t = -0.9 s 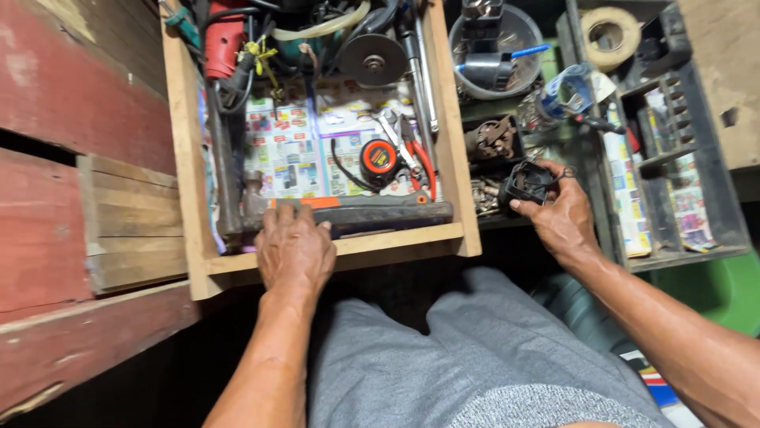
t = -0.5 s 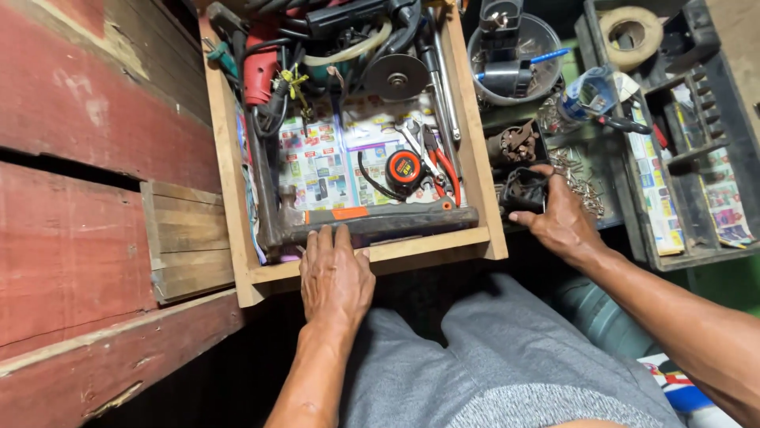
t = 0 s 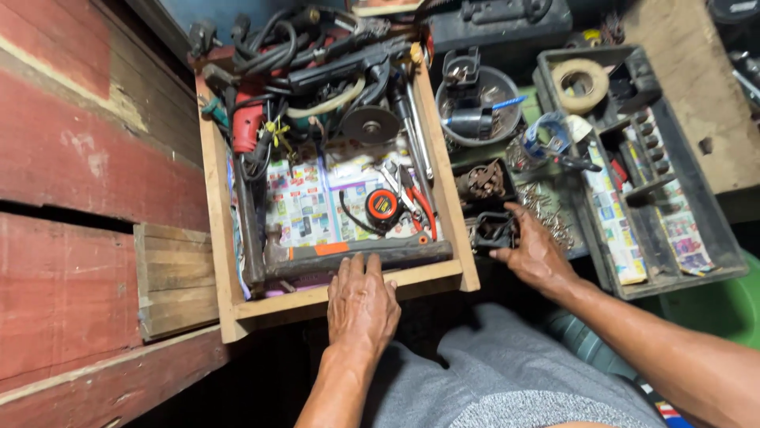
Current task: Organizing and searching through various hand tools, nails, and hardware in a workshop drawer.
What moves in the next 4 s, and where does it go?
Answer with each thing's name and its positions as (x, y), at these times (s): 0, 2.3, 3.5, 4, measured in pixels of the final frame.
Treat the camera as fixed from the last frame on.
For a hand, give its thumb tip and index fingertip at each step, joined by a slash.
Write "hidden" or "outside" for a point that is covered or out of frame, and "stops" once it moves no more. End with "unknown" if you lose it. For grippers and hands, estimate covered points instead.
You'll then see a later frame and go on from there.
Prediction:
steel drill chuck with shaft: hidden outside (325, 172) (331, 174)
left hand: (389, 282)/(371, 253) (504, 205)/(479, 184) (341, 196)/(319, 180) (338, 190)/(318, 171)
right hand: (495, 251)/(509, 203) outside (536, 250)/(526, 229) (562, 260)/(553, 238)

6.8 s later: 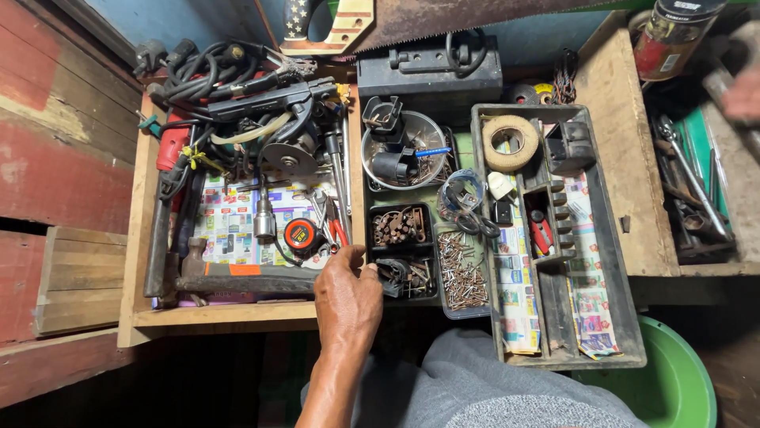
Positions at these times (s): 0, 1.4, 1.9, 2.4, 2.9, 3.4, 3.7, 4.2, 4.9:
large adjustable wrench: (693, 178) (469, 223) (458, 247) (455, 245) (448, 251) (450, 253) (443, 252) (440, 259) (409, 274)
bunch of dark socket wrenches: hidden hidden hidden (683, 229) (679, 216) (686, 193) (671, 180) (705, 174) (576, 277)
left hand: (371, 264)/(359, 249) (481, 186)/(497, 209) (464, 214)/(478, 229) (457, 211)/(475, 227) (449, 218)/(467, 235) (450, 220)/(466, 233) (444, 217)/(458, 229) (438, 221)/(452, 238) (419, 226)/(422, 261)

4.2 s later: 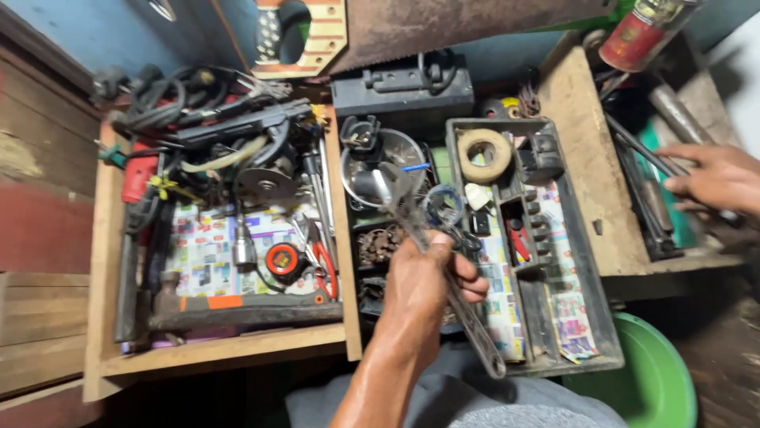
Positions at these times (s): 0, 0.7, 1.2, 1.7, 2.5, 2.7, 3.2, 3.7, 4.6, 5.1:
large adjustable wrench: (442, 267) (405, 294) (155, 414) (103, 420) (103, 408) (101, 411) (105, 401) (101, 393) (203, 296) (237, 267)
bunch of dark socket wrenches: (674, 170) (577, 282) (199, 305) (171, 292) (190, 276) (192, 277) (217, 234) stops
orange and black tape measure: (281, 260) (281, 260) (281, 260) (281, 260) (281, 260) (281, 260) (272, 264) (273, 251) (407, 262) (407, 283)
left hand: (441, 230)/(456, 246) (428, 237)/(431, 271) (149, 352)/(183, 373) (102, 361)/(133, 378) (106, 350)/(134, 368) (108, 350)/(134, 371) (109, 343)/(141, 353) (105, 337)/(140, 354) (219, 296)/(227, 285) (250, 257)/(258, 245)
right hand: (675, 186)/(664, 153) (577, 267)/(540, 215) (246, 301)/(223, 246) (228, 283)/(210, 263) (243, 238)/(228, 239) (245, 242)/(226, 244) (240, 272)/(265, 259) (246, 274)/(264, 244) (392, 238)/(374, 240) (388, 255)/(377, 253)

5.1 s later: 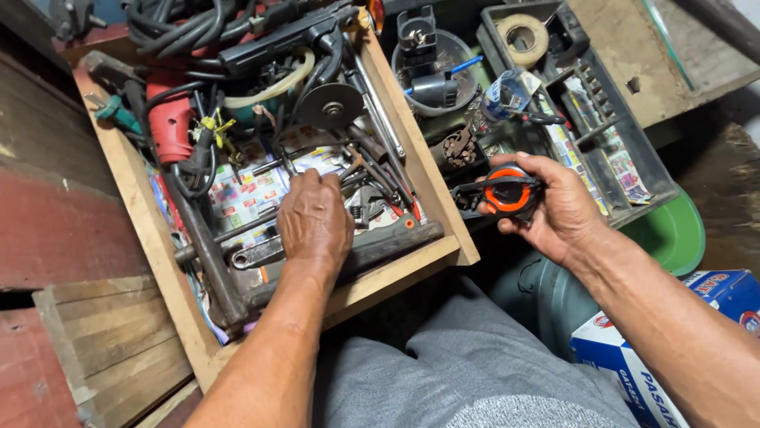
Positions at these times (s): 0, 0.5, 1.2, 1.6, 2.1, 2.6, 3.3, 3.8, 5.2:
steel drill chuck with shaft: (289, 166) hidden hidden hidden hidden (268, 164) (300, 161) (298, 152) (298, 152)
orange and black tape measure: (509, 191) (516, 192) (513, 198) (514, 198) (515, 198) (524, 206) (520, 195) (489, 195) (369, 230)
left hand: (332, 206)/(334, 192) (314, 139)/(298, 139) (267, 149)/(271, 151) (299, 172)/(275, 166) (301, 166)/(280, 169) (273, 159)/(263, 175) (307, 203)/(315, 178) (305, 186)/(300, 157) (283, 240)/(282, 217)
right hand: (523, 155)/(496, 161) (535, 157)/(508, 160) (531, 164)/(506, 167) (529, 163)/(506, 166) (530, 163)/(506, 166) (538, 171)/(514, 174) (533, 163)/(509, 166) (500, 157)/(471, 171) (372, 220)/(372, 209)

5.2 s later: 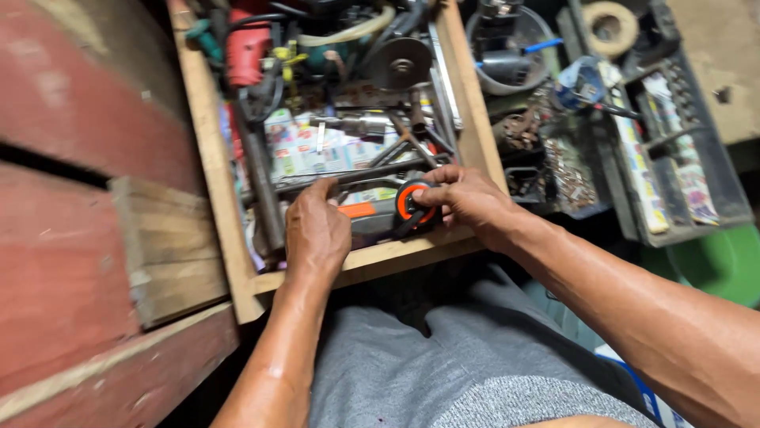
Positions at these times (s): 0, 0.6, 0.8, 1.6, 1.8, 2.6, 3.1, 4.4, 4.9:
orange and black tape measure: (417, 202) (302, 246) (302, 249) (274, 248) stops
long dark T-handle socket wrench: hidden hidden hidden hidden hidden (720, 54) outside (458, 171) (487, 139)
rusty T-handle socket wrench: hidden hidden hidden hidden hidden hidden (756, 49) (432, 209) (392, 232)
silver T-handle socket wrench: hidden hidden hidden hidden hidden hidden outside (408, 189) (347, 216)
left hand: (333, 202)/(334, 181) (285, 197)/(285, 185) (286, 202)/(292, 189) (512, 160)/(492, 149) (617, 134)/(589, 126) (748, 74)/(715, 75) (734, 85)/(698, 82) (460, 195)/(483, 202) (396, 217)/(426, 216)
right hand: (419, 195)/(420, 187) (301, 238)/(307, 215) (313, 241)/(312, 218) (667, 106)/(650, 98) (758, 83)/(740, 75) (700, 86)/(704, 82) (755, 71)/outside (485, 232)/(480, 250) (460, 174)/(456, 199)

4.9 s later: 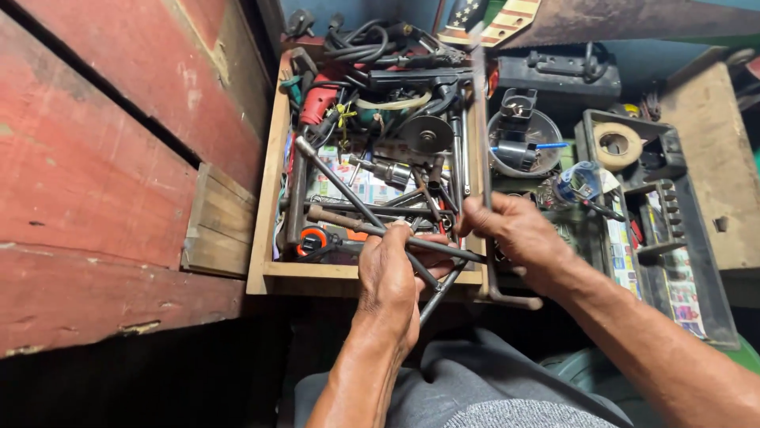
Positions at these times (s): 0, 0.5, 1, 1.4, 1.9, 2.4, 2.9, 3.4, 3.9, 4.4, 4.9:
long dark T-handle socket wrench: (486, 184) (494, 154) (502, 143) (406, 202) (379, 214) (381, 220) (383, 220) (367, 220) stops
rusty T-handle socket wrench: (398, 237) (380, 218) (342, 250) (339, 290) (351, 268) (339, 251) (342, 240) (391, 222) (404, 183) (377, 190) (360, 188)
silver T-handle socket wrench: (368, 214) (328, 176) (270, 212) (273, 253) (297, 226) (291, 204) (296, 193) (364, 205) (335, 214) (317, 214) (338, 201)
left hand: (403, 224)/(428, 233) (388, 203)/(403, 213) (345, 232)/(362, 240) (342, 272)/(355, 271) (356, 253)/(364, 259) (347, 235)/(356, 244) (350, 225)/(359, 236) (405, 211)/(406, 224) (353, 221)/(366, 233) (338, 222)/(351, 237) (357, 213)/(373, 219)
right hand: (465, 210)/(459, 231) (487, 155)/(471, 180) (505, 145)/(492, 178) (442, 217)/(457, 218) (403, 216)/(412, 217) (405, 227)/(408, 222) (406, 228)/(409, 222) (421, 268)/(414, 245) (434, 207)/(432, 197) (394, 192)/(386, 190) (369, 208)/(375, 202)

